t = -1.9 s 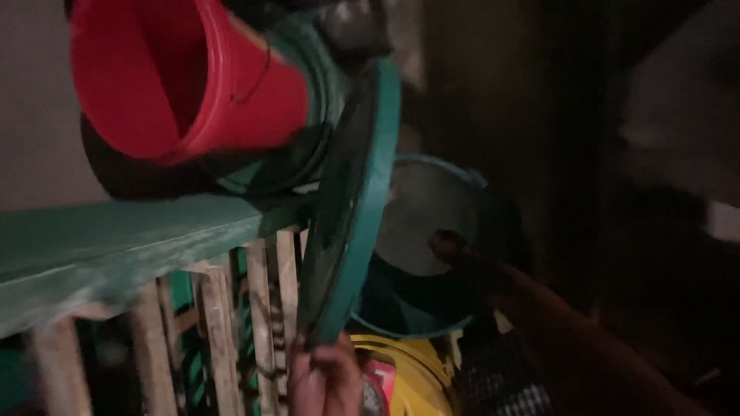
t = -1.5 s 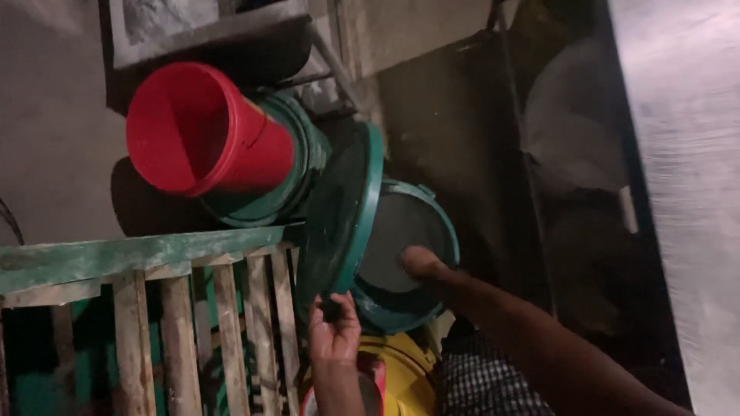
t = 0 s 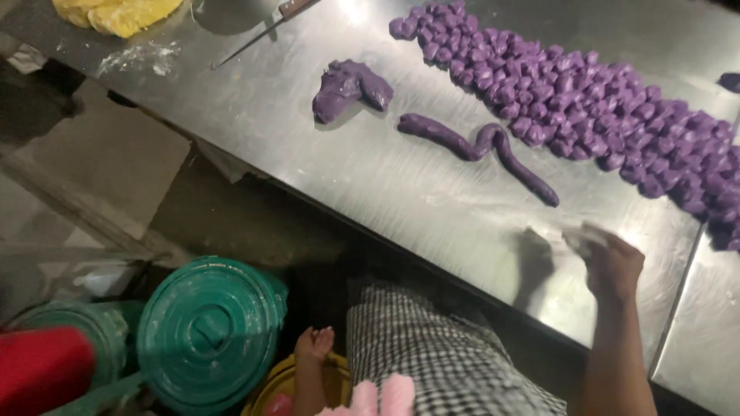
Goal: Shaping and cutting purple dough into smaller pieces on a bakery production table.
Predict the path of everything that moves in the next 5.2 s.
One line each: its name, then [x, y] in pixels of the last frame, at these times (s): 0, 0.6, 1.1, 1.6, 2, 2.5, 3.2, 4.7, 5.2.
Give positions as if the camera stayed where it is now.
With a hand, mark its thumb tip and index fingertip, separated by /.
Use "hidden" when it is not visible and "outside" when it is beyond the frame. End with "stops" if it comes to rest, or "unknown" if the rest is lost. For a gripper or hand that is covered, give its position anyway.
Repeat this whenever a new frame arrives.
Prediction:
long purple dough rope: [486, 139] [486, 139] [486, 139] [486, 139] [513, 83] [483, 128] [520, 154] [576, 79] [655, 91]
left hand: [310, 324]/[318, 328] [302, 338]/[305, 338] [295, 333]/[293, 338] [265, 135]/[258, 134] [503, 112]/[519, 53] [492, 130]/[505, 90] [468, 113]/[464, 85] [614, 141]/[624, 106] [604, 92]/[627, 103]

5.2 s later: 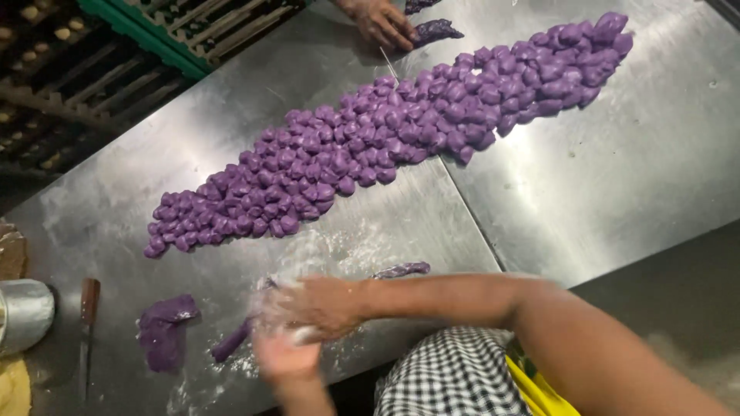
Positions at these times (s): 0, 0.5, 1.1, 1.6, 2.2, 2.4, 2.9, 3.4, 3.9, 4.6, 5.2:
long purple dough rope: [264, 295] [264, 295] [264, 295] [270, 292] [290, 256] stops
purple dough ball: hidden [465, 116] [336, 302] [307, 330] [337, 285] [400, 256] [457, 244] [469, 239] [490, 239] [499, 260] [485, 249]
left hand: [251, 326]/[284, 299] [252, 363]/[253, 344] [332, 304]/[339, 286] [306, 331]/[307, 322] [336, 296]/[342, 281] [408, 279]/[398, 239] [458, 257]/[452, 232] [469, 238]/[462, 225] [480, 246]/[486, 234] [391, 303]/[385, 274] [343, 322]/[343, 307]
right hand: [308, 332]/[280, 300] [450, 129]/[450, 106] [412, 261]/[406, 245] [388, 299]/[382, 291] [426, 256]/[422, 246] [439, 259]/[431, 235] [466, 247]/[457, 230] [480, 235]/[471, 222] [495, 245]/[486, 221] [492, 253]/[497, 246] [482, 210]/[518, 172]

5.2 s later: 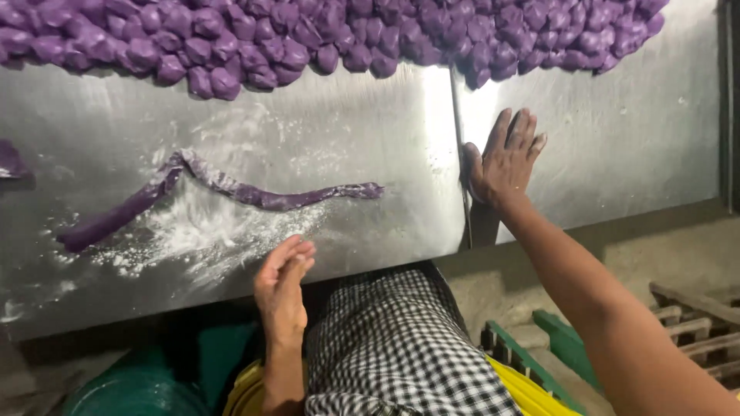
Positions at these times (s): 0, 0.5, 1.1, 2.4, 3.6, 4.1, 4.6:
purple dough ball: [463, 186] [448, 179] [612, 159] hidden hidden hidden hidden
purple dough ball: hidden hidden [363, 91] [253, 289] [446, 120] [442, 113] [427, 126]
left hand: [301, 255]/[298, 238] [393, 168]/[390, 150] [373, 113]/[383, 98] [251, 285]/[252, 277] [434, 117]/[428, 106] [431, 126]/[423, 109] [418, 132]/[411, 122]
right hand: [469, 145]/[510, 112] [450, 175]/[462, 159] [616, 173]/[605, 169] [344, 225]/[340, 214] [464, 104]/[446, 101] [455, 119]/[442, 98] [449, 133]/[435, 104]

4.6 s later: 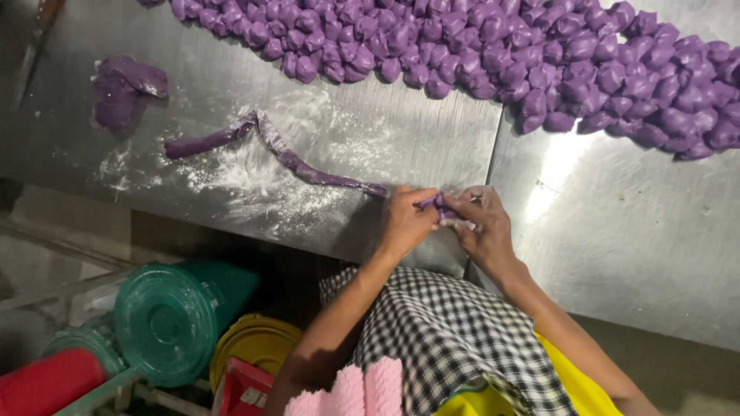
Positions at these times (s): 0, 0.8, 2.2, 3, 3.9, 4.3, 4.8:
long purple dough rope: [268, 134] [268, 134] [268, 134] [268, 134] [236, 153] [250, 156] [236, 129]
purple dough ball: [442, 207] [424, 242] [478, 223] [557, 247] hidden hidden hidden
purple dough ball: hidden hidden hidden [329, 52] [220, 237] [250, 238] [282, 196]
left hand: [435, 206]/[435, 195] [402, 263]/[414, 219] [340, 228]/[347, 217] [329, 70]/[339, 62] [218, 238]/[219, 230] [250, 237]/[253, 232] [286, 196]/[288, 194]
right hand: [455, 221]/[448, 196] [431, 252]/[428, 239] [443, 215]/[481, 202] [560, 265]/[557, 253] [318, 231]/[317, 212] [302, 231]/[298, 217] [349, 218]/[352, 213]

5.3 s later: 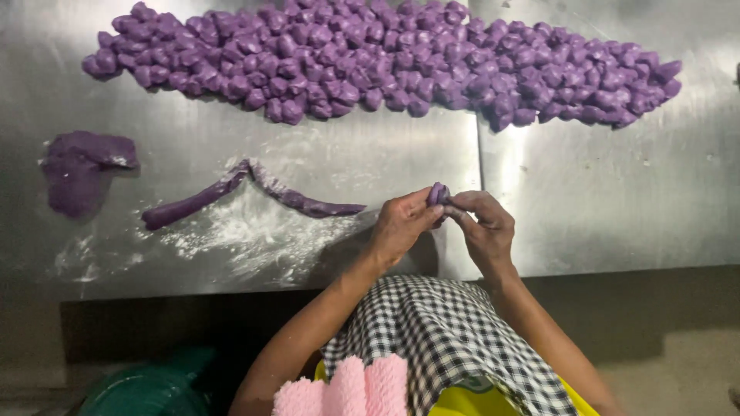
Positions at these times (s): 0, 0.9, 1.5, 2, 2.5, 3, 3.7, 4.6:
purple dough ball: [437, 196] [484, 194] [432, 214] [425, 208] [420, 203] [410, 210] [396, 219] hidden
purple dough ball: hidden hidden hidden hidden hidden hidden [361, 83] [340, 200]
left hand: [440, 210]/[446, 194] [474, 196]/[467, 189] [427, 220]/[433, 207] [337, 239]/[344, 206] [322, 227]/[331, 207] [305, 203]/[310, 187] [369, 112]/[378, 89] [341, 202]/[336, 189]
right hand: [452, 209]/[456, 201] [497, 196]/[489, 182] [435, 223]/[432, 200] [383, 236]/[385, 231] [421, 189]/[435, 179] [420, 149]/[461, 124] [404, 221]/[409, 205] [485, 140]/[481, 129]

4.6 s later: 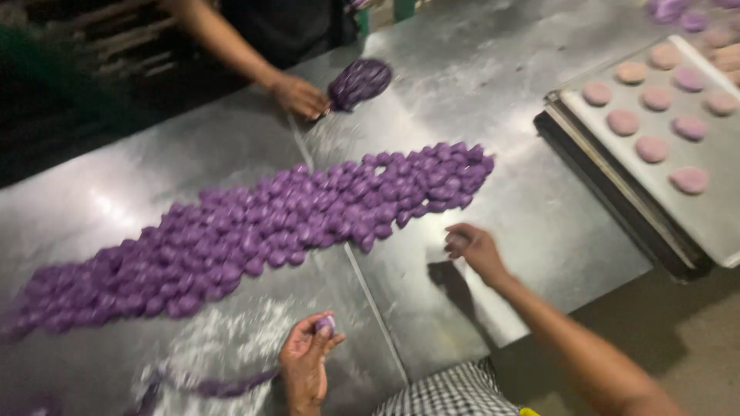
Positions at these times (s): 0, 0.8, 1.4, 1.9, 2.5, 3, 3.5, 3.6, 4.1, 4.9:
long purple dough rope: [185, 386] [225, 378] [230, 294] stops
purple dough ball: [325, 326] outside outside [430, 366] [466, 299] [446, 284] [447, 269] [436, 274] [403, 314] hidden
small dark purple dough piece: hidden hidden [377, 384] [447, 363] hidden hidden hidden hidden hidden hidden
left hand: [325, 329]/[321, 315] outside/[298, 413] outside/[329, 410] [449, 398]/[431, 351] [467, 312]/[458, 290] [441, 288]/[437, 278] [442, 278]/[439, 269] [439, 284]/[433, 270] [396, 330]/[390, 289] [338, 340]/[344, 318]
right hand: [456, 241]/[450, 231] [345, 395]/[336, 374] [377, 385]/[376, 373] [452, 381]/[449, 362] [475, 297]/[466, 290] [459, 281]/[447, 270] [457, 279]/[442, 255] [449, 276]/[437, 259] [405, 318]/[398, 298] [468, 265]/[496, 244]

